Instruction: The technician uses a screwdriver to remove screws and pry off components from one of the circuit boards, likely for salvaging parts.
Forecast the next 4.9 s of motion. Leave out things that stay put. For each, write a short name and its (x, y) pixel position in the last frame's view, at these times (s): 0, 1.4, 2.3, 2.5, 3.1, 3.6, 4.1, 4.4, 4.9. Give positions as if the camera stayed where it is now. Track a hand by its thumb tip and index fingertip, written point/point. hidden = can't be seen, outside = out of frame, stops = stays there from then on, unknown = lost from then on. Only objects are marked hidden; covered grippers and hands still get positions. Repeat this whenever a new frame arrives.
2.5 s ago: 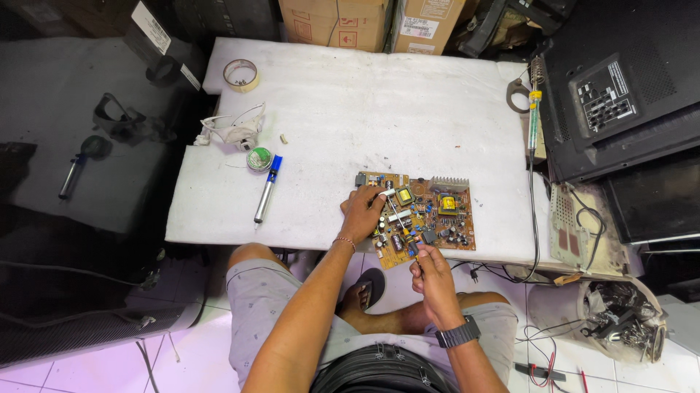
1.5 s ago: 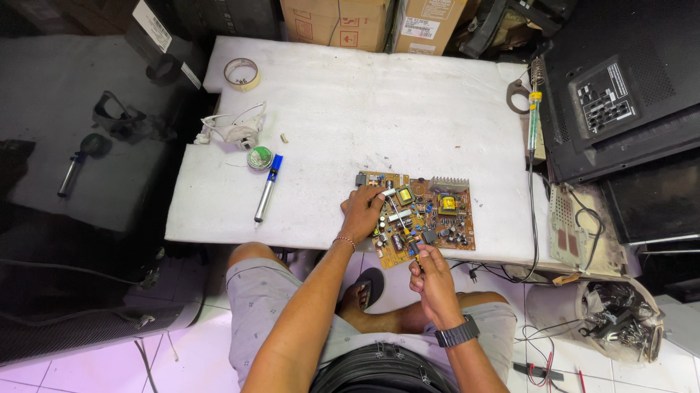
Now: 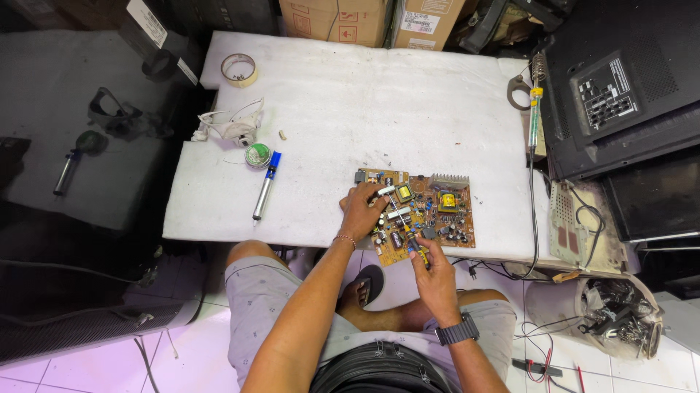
right hand: (414, 253)/(415, 239) (411, 252)/(409, 240) (413, 245)/(414, 237) (416, 245)/(416, 235) (412, 239)/(409, 246) (407, 241)/(409, 239) (411, 240)/(417, 236) stops

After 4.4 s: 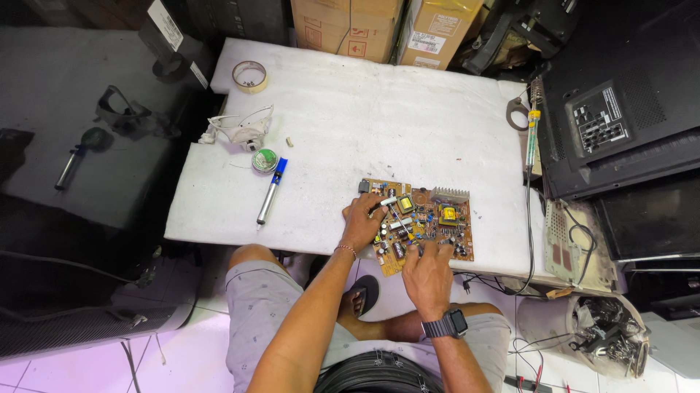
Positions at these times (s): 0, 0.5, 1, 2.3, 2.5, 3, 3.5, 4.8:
yellow and black screwdriver: (410, 236) (411, 235) (412, 240) (426, 249) (429, 239) (433, 239) (454, 212) (466, 213)
left hand: (385, 209)/(389, 200) (385, 208)/(389, 200) (385, 210)/(389, 200) (386, 209)/(386, 211) (387, 206)/(386, 210) (383, 205)/(392, 203) (371, 207)/(378, 201) (364, 208)/(367, 200)
right hand: (413, 247)/(421, 248) (415, 247)/(423, 248) (420, 245)/(424, 246) (433, 264)/(433, 261) (438, 253)/(438, 247) (418, 263)/(421, 248) (456, 239)/(447, 225) (375, 206)/(380, 206)

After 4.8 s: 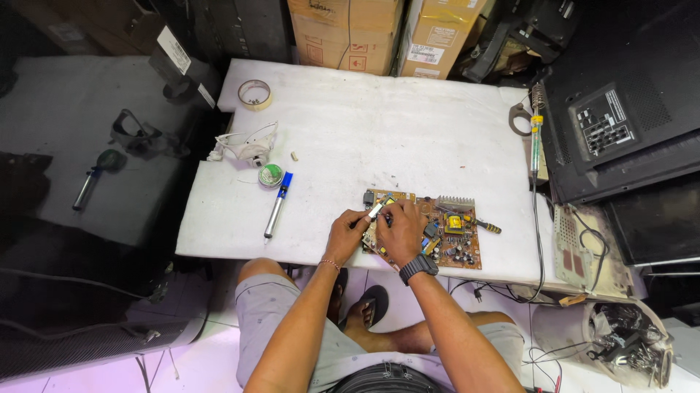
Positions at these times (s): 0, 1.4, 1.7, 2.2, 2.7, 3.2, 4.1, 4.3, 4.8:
right hand: (381, 216)/(385, 217) (381, 216)/(384, 217) (381, 216)/(386, 216) (381, 218)/(385, 216) (381, 216)/(385, 217) (381, 215)/(385, 216) (407, 183)/(408, 184) (423, 183)/(419, 182) (488, 225)/(480, 217)

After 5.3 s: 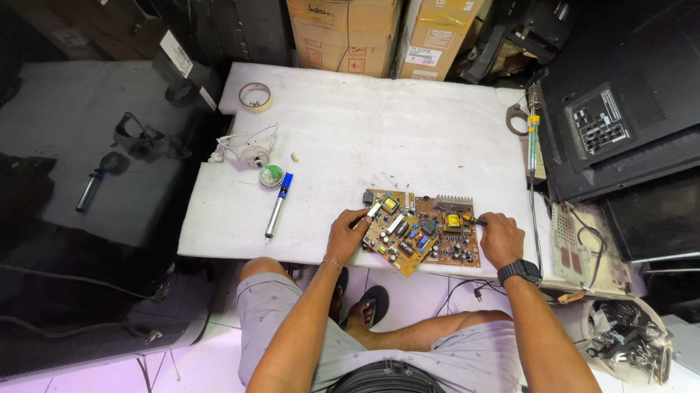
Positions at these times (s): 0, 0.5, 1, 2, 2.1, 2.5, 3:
yellow and black screwdriver: (472, 221) (429, 231) (410, 235) (406, 238) stops
right hand: (488, 228)/(481, 220) (443, 240)/(432, 231) (430, 248)/(420, 241) (429, 252)/(417, 242) (426, 253)/(416, 244) (422, 255)/(414, 241) (417, 261)/(411, 245)

